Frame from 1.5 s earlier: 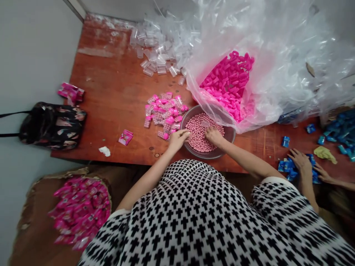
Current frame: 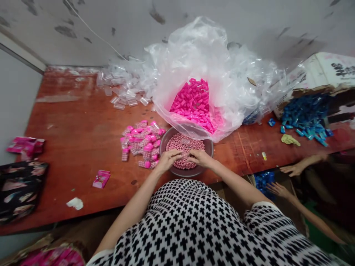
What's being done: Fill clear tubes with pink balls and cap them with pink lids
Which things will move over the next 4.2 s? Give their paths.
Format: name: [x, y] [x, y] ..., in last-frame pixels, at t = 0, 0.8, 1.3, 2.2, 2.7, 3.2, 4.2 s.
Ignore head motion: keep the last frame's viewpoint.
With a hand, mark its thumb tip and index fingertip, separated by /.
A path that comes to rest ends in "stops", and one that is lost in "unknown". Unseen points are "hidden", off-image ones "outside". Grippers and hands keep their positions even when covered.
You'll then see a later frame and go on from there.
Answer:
clear plastic tube: [184, 154] [176, 141] [189, 140] [179, 154] [173, 153] [175, 166] hidden
pink plastic lid: hidden [209, 115] [196, 132] [184, 152] [179, 152] [179, 164] hidden
left hand: [182, 155]/[184, 152] [177, 142]/[179, 139] [188, 142]/[189, 137] [183, 155]/[185, 152] [176, 155]/[177, 149] [175, 165]/[177, 161] [180, 153]/[181, 149]
right hand: [186, 161]/[186, 159] [209, 116]/[206, 113] [195, 136]/[193, 131] [183, 156]/[184, 153] [190, 151]/[185, 149] [175, 160]/[171, 162] [181, 153]/[179, 144]

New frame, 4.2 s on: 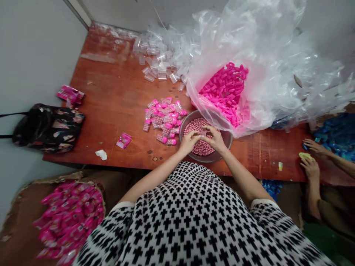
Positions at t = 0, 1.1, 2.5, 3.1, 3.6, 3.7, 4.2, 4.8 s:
clear plastic tube: [202, 133] [199, 135] [198, 124] [200, 118] [202, 128] stops
pink plastic lid: hidden hidden hidden [221, 103] [209, 131] [209, 134] [208, 132] [208, 125]
left hand: [200, 136]/[201, 134] [199, 137]/[198, 131] [198, 124]/[198, 123] [201, 122]/[200, 118] [201, 130]/[203, 126] stops
right hand: [202, 137]/[202, 128] [201, 143]/[199, 130] [224, 101]/[222, 100] [221, 104]/[218, 102] [210, 135]/[201, 127] [210, 137]/[202, 129] [209, 137]/[202, 128] [207, 130]/[205, 123]

